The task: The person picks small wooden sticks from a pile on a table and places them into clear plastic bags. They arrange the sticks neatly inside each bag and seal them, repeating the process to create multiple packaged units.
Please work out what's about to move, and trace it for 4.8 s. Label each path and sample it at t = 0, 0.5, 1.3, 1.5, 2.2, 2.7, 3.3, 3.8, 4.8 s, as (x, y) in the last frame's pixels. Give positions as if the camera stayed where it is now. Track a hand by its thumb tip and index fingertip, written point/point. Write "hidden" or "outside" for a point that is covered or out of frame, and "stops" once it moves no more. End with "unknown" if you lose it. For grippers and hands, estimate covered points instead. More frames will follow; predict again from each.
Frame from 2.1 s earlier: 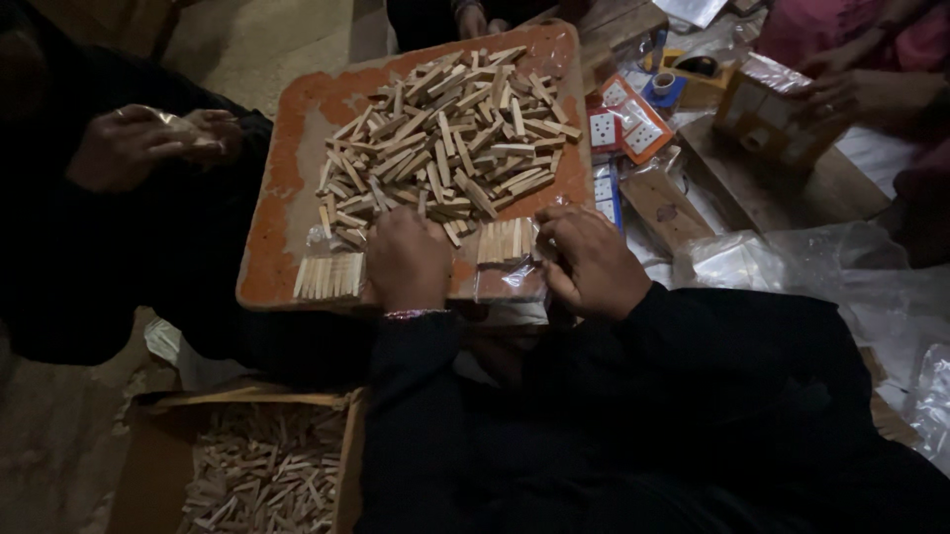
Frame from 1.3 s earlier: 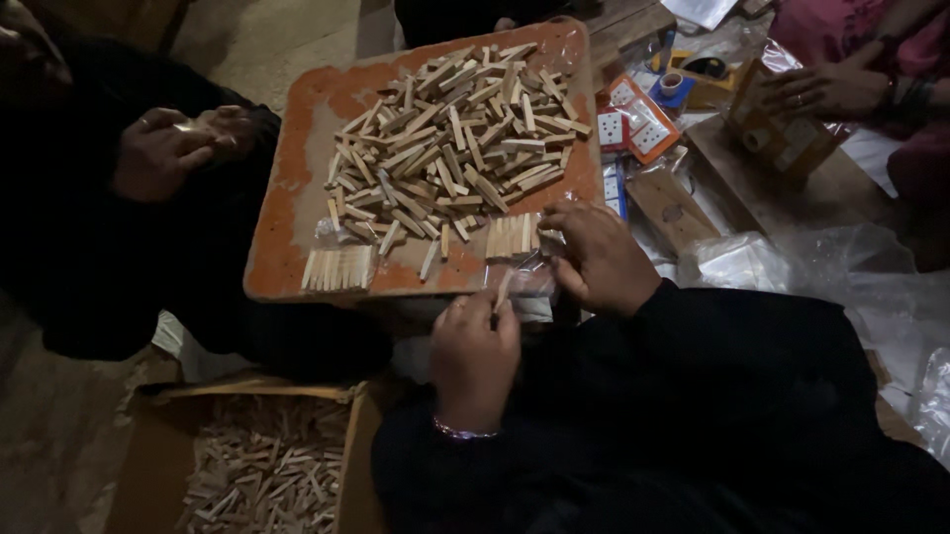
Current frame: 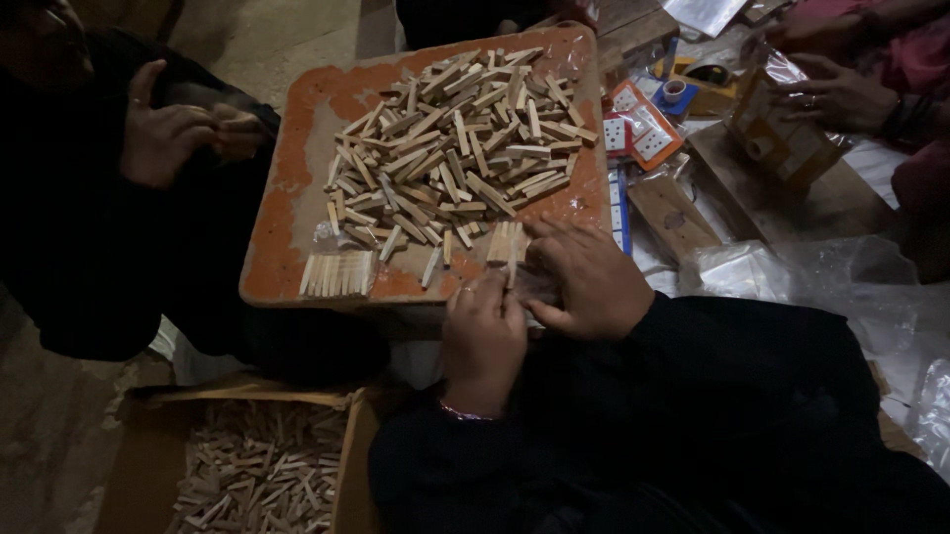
small wooden stick: hidden hidden hidden hidden hidden hidden (451, 275) (530, 318) (528, 292)
left hand: (513, 296)/(502, 277) (503, 279)/(486, 248) (507, 281)/(498, 259) (509, 273)/(498, 259) (517, 280)/(502, 267) (467, 197)/(452, 188) (458, 287)/(452, 258) (530, 328)/(523, 320) (532, 317)/(516, 309)
right hand: (528, 303)/(539, 259) (534, 305)/(540, 255) (531, 305)/(511, 254) (534, 290)/(518, 234) (535, 265)/(539, 244) (533, 268)/(539, 236) (530, 268)/(537, 234) (532, 269)/(538, 233) (532, 262)/(541, 241)

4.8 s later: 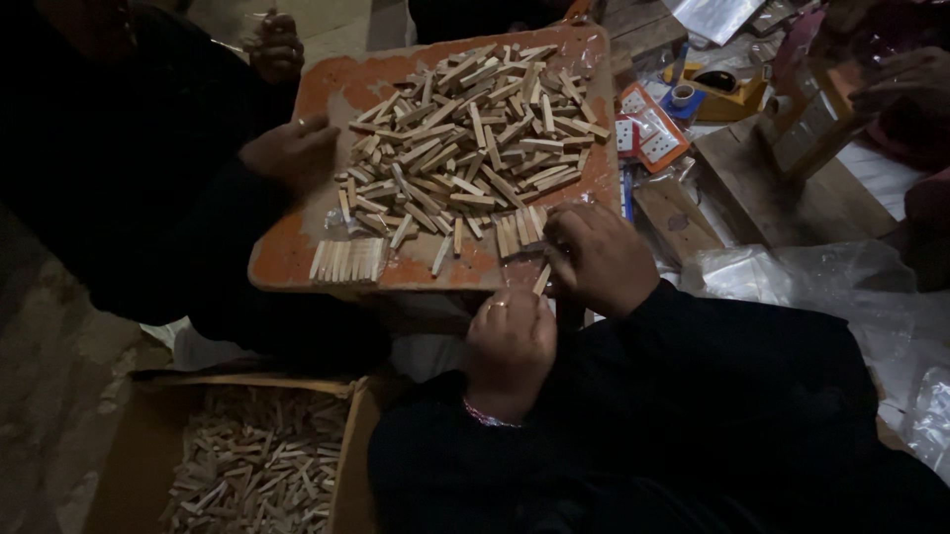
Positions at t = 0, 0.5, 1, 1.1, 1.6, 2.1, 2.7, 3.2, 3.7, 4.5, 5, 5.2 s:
small wooden stick: (542, 279) (534, 275) (508, 264) (511, 264) (509, 251) (508, 256) (510, 243) hidden hidden hidden hidden hidden
small wooden stick: hidden hidden hidden hidden hidden hidden hidden hidden hidden hidden (471, 297) (517, 302)
left hand: (544, 303)/(530, 295) (539, 298)/(523, 289) (511, 284)/(503, 292) (517, 286)/(507, 293) (520, 274)/(507, 281) (517, 279)/(504, 287) (522, 274)/(510, 273) (514, 262)/(499, 244) (515, 247)/(503, 234) (474, 219)/(461, 200) (465, 307)/(456, 294) (519, 322)/(512, 312)

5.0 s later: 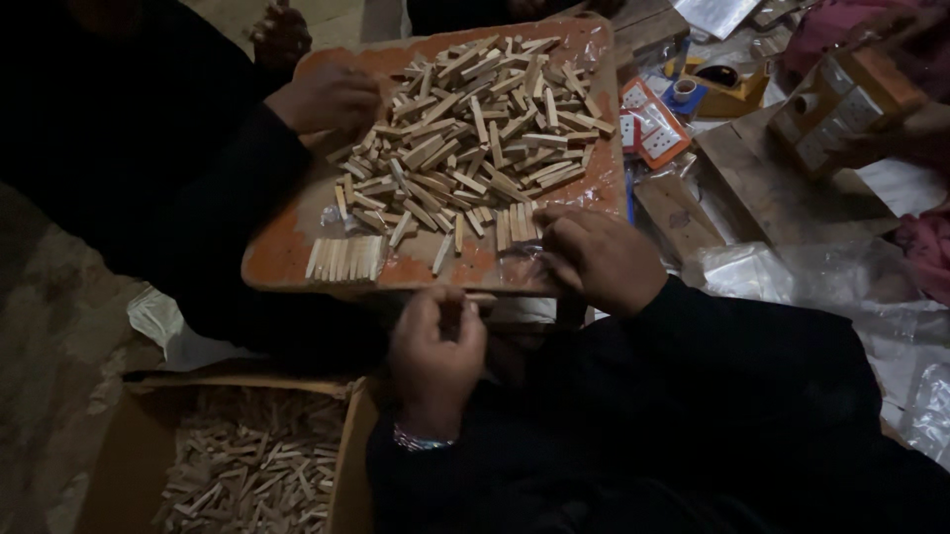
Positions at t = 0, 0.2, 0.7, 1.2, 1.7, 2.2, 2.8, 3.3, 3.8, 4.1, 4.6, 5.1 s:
small wooden stick: (477, 298) (524, 303) (529, 279) (515, 274) (510, 272) (509, 267) (507, 258) hidden hidden hidden hidden hidden
left hand: (470, 309)/(461, 295) (526, 323)/(519, 313) (536, 304)/(523, 301) (522, 294)/(511, 294) (519, 287)/(507, 291) (516, 286)/(505, 292) (520, 274)/(506, 278) (511, 272)/(496, 261) (507, 261)/(501, 243) (510, 254)/(500, 241) (479, 236)/(461, 233) (472, 207)/(470, 199)

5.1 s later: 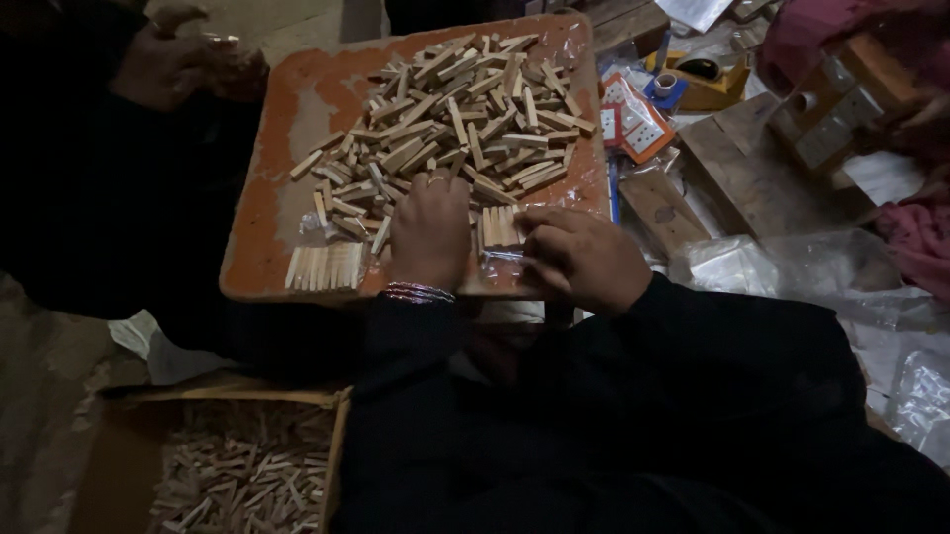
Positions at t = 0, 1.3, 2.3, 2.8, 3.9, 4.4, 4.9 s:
clear plastic bag of sticks: (505, 240) (521, 247) (524, 236) (523, 237) (507, 250) stops
small wooden stick: hidden (514, 289) (535, 268) (532, 272) (520, 286) (522, 280) (525, 274)
left hand: (451, 212)/(449, 204) (513, 318)/(507, 311) (536, 296)/(526, 292) (530, 296)/(524, 290) (514, 315)/(506, 311) (513, 310)/(507, 304) (516, 303)/(514, 300)
right hand: (529, 267)/(530, 246) (563, 258)/(566, 232) (555, 273)/(564, 249) (556, 277)/(569, 238) (548, 260)/(549, 224) (547, 273)/(543, 228) (549, 274)/(557, 254)

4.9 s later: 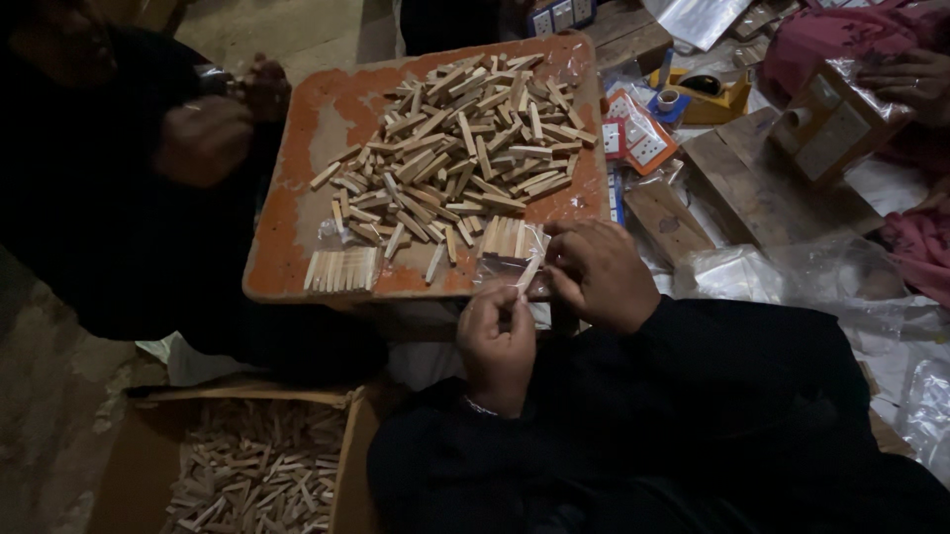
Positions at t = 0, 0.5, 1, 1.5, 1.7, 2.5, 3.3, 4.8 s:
small wooden stick: (528, 273) (534, 265) (536, 251) (537, 240) hidden hidden hidden hidden
small wooden stick: hidden hidden hidden hidden hidden hidden (500, 292) (530, 277)
left hand: (520, 301)/(518, 298) (534, 301)/(527, 291) (537, 279)/(522, 261) (542, 265)/(531, 252) (517, 269)/(512, 245) (467, 242)/(461, 226) (495, 311)/(482, 303) (528, 298)/(517, 292)

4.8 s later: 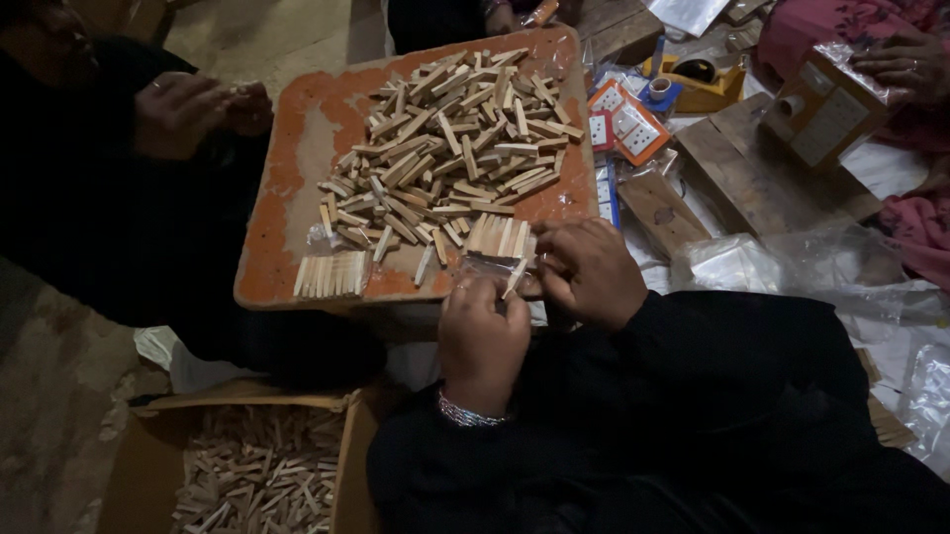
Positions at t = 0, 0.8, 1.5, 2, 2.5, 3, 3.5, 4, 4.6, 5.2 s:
small wooden stick: (515, 277) (527, 254) hidden hidden hidden hidden hidden hidden hidden hidden
small wooden stick: hidden hidden hidden hidden hidden (469, 293) (508, 284) (518, 280) stops
left hand: (513, 299)/(503, 293) (523, 280)/(515, 261) (515, 282)/(512, 257) (451, 206)/(449, 206) (445, 244)/(440, 226) (463, 310)/(455, 297) (499, 299)/(497, 290) (509, 299)/(503, 287) (503, 296)/(501, 295) (509, 302)/(508, 294)

